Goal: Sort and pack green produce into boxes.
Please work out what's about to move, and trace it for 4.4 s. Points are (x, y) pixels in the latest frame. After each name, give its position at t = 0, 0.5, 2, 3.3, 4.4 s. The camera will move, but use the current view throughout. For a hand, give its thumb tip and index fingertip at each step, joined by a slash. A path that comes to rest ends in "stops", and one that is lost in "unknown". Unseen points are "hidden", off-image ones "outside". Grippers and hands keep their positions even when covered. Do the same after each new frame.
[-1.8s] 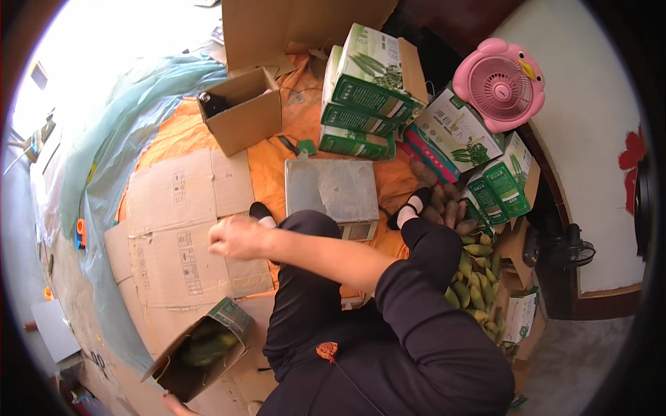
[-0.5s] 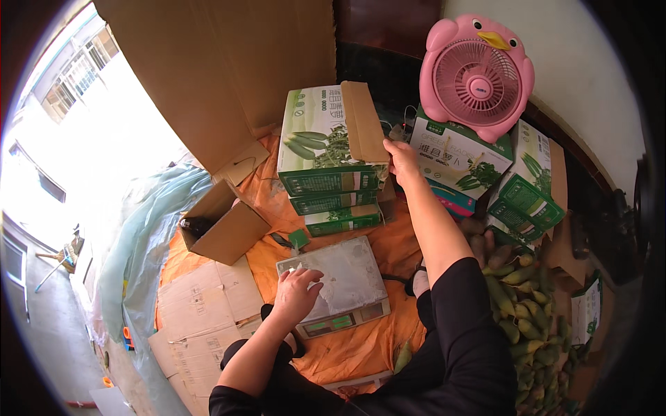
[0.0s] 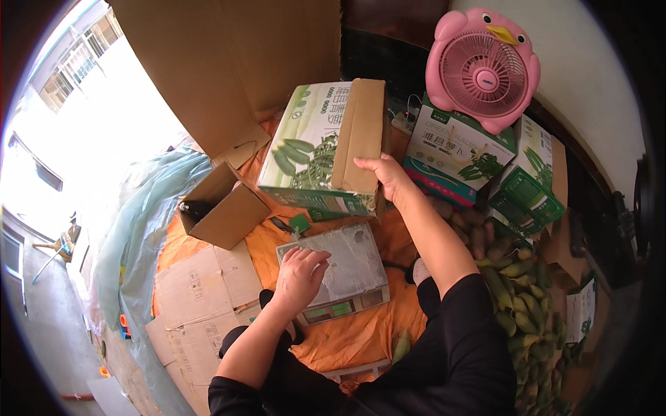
green and white carton with yellow handles: (325, 146) (341, 215) (329, 262) (339, 265) (337, 262)
green radish: hidden hidden hidden (494, 357) (323, 265)
left hand: (325, 265)/(327, 256) (322, 272)/(329, 260) (304, 299)/(302, 285) (316, 299)/(316, 291) (312, 298)/(308, 289)
right hand: (356, 158)/(353, 153) (370, 265)/(364, 254) (450, 347)/(449, 346) (485, 369)/(501, 358) (354, 255)/(356, 243)

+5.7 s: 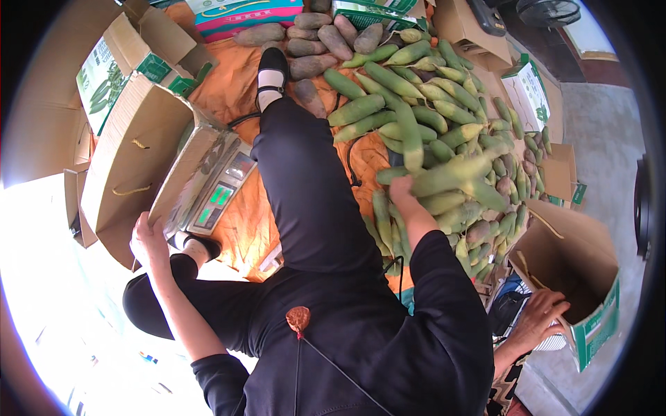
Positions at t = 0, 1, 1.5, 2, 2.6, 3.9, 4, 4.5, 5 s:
green and white printed carton: (562, 281) (562, 281) (562, 281) (562, 281) (562, 281) (443, 89) (442, 86) (455, 67) hidden
green radish: hidden (410, 157) (345, 72) (145, 148) (197, 158) stops
left hand: (157, 220)/(151, 217) (158, 222)/(152, 218) (165, 222)/(161, 220) (170, 222)/(167, 221) (163, 225)/(164, 224) (167, 224)/(162, 222) (167, 223)/(162, 222) (170, 220)/(166, 220) (140, 209)/(93, 190)
right hand: (395, 188)/(397, 187) (392, 163)/(412, 166) (330, 111)/(345, 74) (157, 167)/(117, 145) (141, 119)/(130, 106) (417, 78)/(411, 76) (424, 83)/(420, 82) (474, 65)/(481, 61) unknown

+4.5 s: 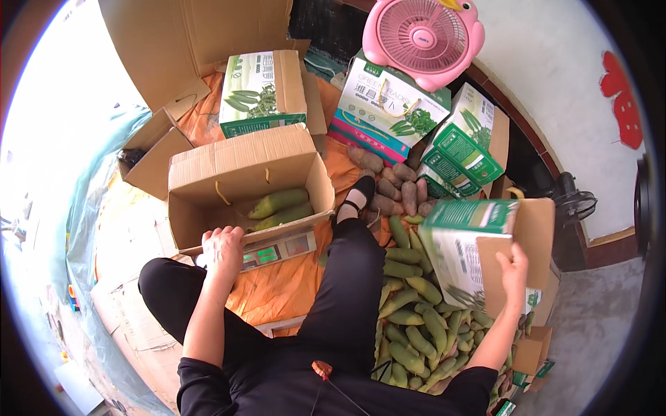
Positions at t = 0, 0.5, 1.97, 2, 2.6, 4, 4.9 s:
green and white printed carton: (484, 253) (430, 54) (260, 61) (260, 61) (263, 67) (266, 94) (266, 94)
green radish with long root: hidden hidden hidden hidden hidden (374, 264) (407, 245)
left hand: (242, 242)/(240, 240) (259, 220)/(230, 168) (224, 102)/(211, 100) (221, 100)/(205, 98) (230, 122)/(224, 114) (234, 252)/(229, 231) (240, 245)/(238, 236)
right hand: (499, 256)/(504, 255) (567, 90)/(563, 69) (308, 100)/(310, 76) (310, 100)/(309, 76) (313, 102)/(308, 80) (366, 224)/(375, 219) (408, 227)/(403, 239)

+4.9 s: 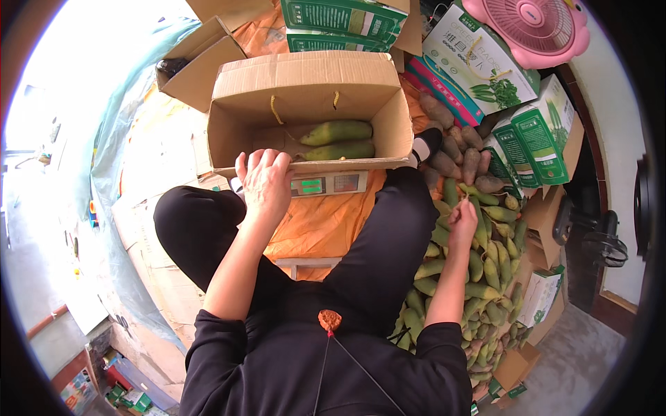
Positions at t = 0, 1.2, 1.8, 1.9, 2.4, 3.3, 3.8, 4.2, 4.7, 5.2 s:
green radish with long root: (458, 215) (264, 110) (267, 129) (273, 124) (302, 130) stops
pale green radish: hidden hidden hidden hidden hidden (414, 254) (422, 235) (489, 161) (294, 131) (314, 154)
right hand: (467, 199)/(459, 209) (253, 57)/(257, 73) (231, 105)/(241, 116) (250, 91)/(256, 103) (375, 108)/(372, 102) (406, 256)/(416, 256) (410, 238)/(422, 229) (499, 184)/(538, 177) (305, 127)/(320, 110) (454, 164)/(458, 159)

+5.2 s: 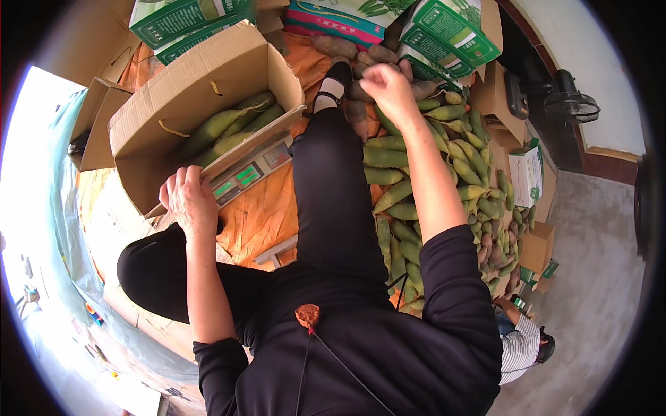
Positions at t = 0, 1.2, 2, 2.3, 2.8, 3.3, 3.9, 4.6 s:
green and white carton with yellow handles: (205, 120) (196, 116) (191, 122) (192, 126) (202, 121) (208, 120) (208, 117) (196, 136)
green radish with long root: (387, 158) (392, 144) (327, 54) (202, 136) stops
long green radish: hidden hidden hidden hidden hidden hidden (348, 209) (381, 193)
left hand: (203, 179)/(200, 175) (205, 182)/(201, 176) (206, 178)/(203, 176) (205, 179)/(206, 177) (201, 178)/(197, 173) (196, 177)/(190, 171) (199, 178)/(193, 171) (204, 181)/(190, 155)
right hand: (362, 84)/(365, 77) (384, 169)/(380, 151) (335, 69)/(349, 27) (257, 89)/(261, 59) (385, 155)/(385, 149) (364, 217)/(366, 214) (344, 215)/(359, 202) (368, 201)/(379, 185)

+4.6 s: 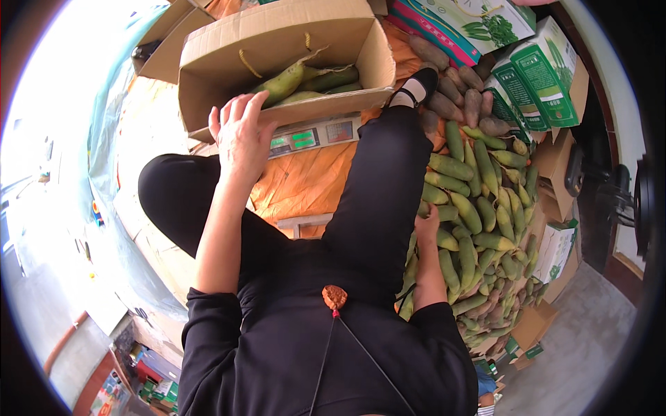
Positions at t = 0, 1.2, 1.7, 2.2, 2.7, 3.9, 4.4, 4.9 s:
long green radish: (424, 210) (413, 48) (323, 85) stops
left hand: (268, 124)/(266, 93) (258, 152)/(249, 128) (241, 151)/(234, 129) (244, 147)/(233, 124) (245, 147)/(236, 120) (252, 145)/(245, 113) (250, 147)/(241, 115) unknown
right hand: (409, 212)/(424, 202) (456, 67)/(476, 49) (449, 111)/(453, 98) (414, 209)/(410, 205) (398, 223)/(398, 222) (416, 207)/(413, 210) (424, 204)/(415, 206) (447, 196)/(449, 191)

